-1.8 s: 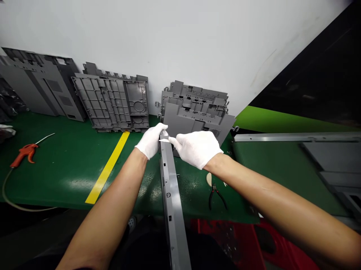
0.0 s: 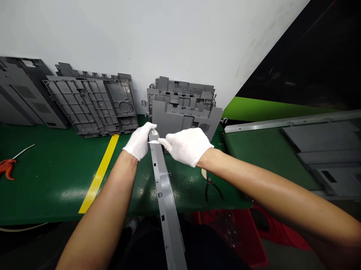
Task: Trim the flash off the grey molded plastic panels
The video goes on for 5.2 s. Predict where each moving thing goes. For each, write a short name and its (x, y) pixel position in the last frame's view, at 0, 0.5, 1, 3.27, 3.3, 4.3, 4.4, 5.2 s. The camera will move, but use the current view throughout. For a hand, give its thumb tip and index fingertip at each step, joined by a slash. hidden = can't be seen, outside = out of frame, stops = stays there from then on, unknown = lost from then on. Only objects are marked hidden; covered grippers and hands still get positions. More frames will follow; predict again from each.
grey molded plastic panel: (165, 199) (163, 199) (164, 197) hidden hidden (156, 210) stops
trimming knife: (159, 142) (159, 147) (179, 145) (177, 173) (178, 171) (164, 232) (164, 233) (166, 231)
left hand: (157, 125)/(153, 133) (156, 125)/(152, 133) (160, 129)/(158, 128) unknown
right hand: (160, 141)/(172, 146) (160, 145)/(174, 151) (181, 146)/(183, 162) (176, 178)/(170, 193) (175, 179)/(169, 194) (175, 230)/(192, 245) (175, 234)/(192, 247) (171, 231)/(196, 247)

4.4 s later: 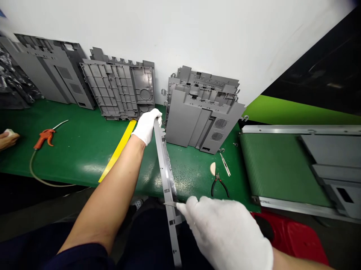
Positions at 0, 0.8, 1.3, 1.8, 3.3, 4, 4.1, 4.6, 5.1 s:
grey molded plastic panel: (168, 187) (168, 188) (168, 188) (169, 188) (165, 172) (162, 173) (162, 175) stops
trimming knife: (175, 205) (177, 203) (178, 206) (179, 210) (193, 142) (157, 121) (157, 121) (158, 123) (159, 124)
left hand: (162, 114)/(157, 120) (162, 113)/(155, 119) (163, 114)/(156, 120) (163, 113)/(157, 119) (159, 104)/(160, 120) (153, 104)/(154, 118) stops
right hand: (185, 207)/(198, 222) (182, 204)/(202, 222) (185, 211)/(202, 224) (184, 212)/(202, 224) (196, 143)/(192, 157) (156, 119)/(169, 128) (157, 121)/(170, 128) (159, 123)/(172, 129) (159, 123)/(173, 129)

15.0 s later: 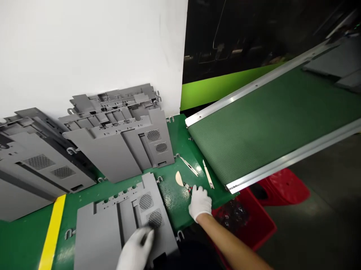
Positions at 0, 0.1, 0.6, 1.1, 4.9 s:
grey molded plastic panel: hidden (119, 228) (132, 226) (136, 221) (137, 223)
black and red cutting pliers: (190, 190) (191, 190) (196, 236) (191, 231) (188, 228)
small grey plastic sprue hook: hidden (180, 237) hidden hidden (183, 215)
right hand: (195, 204)/(195, 189) (198, 202)/(196, 191) (205, 249)/(198, 242) (198, 240)/(192, 235) (190, 233)/(193, 234)

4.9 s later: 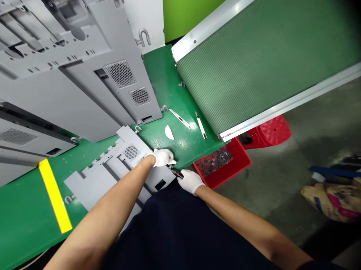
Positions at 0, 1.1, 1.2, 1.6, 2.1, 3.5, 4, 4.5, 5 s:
grey molded plastic panel: (118, 180) (117, 180) (118, 179) (117, 178) (117, 188) (122, 187) stops
black and red cutting pliers: (177, 173) (176, 172) (177, 171) (186, 175) (179, 167) (150, 148) stops
small grey plastic sprue hook: (171, 165) (170, 164) (171, 162) (211, 154) hidden hidden hidden hidden hidden
left hand: (177, 163)/(170, 163) (175, 162)/(170, 163) (175, 158)/(170, 161) (193, 145)/(193, 141) (143, 129)/(139, 134) (149, 136)/(144, 140) stops
right hand: (179, 177)/(181, 177) (179, 175)/(182, 177) (180, 174)/(182, 176) (185, 178)/(187, 181) (176, 169)/(180, 175) (145, 149)/(154, 157) (145, 149)/(154, 155) stops

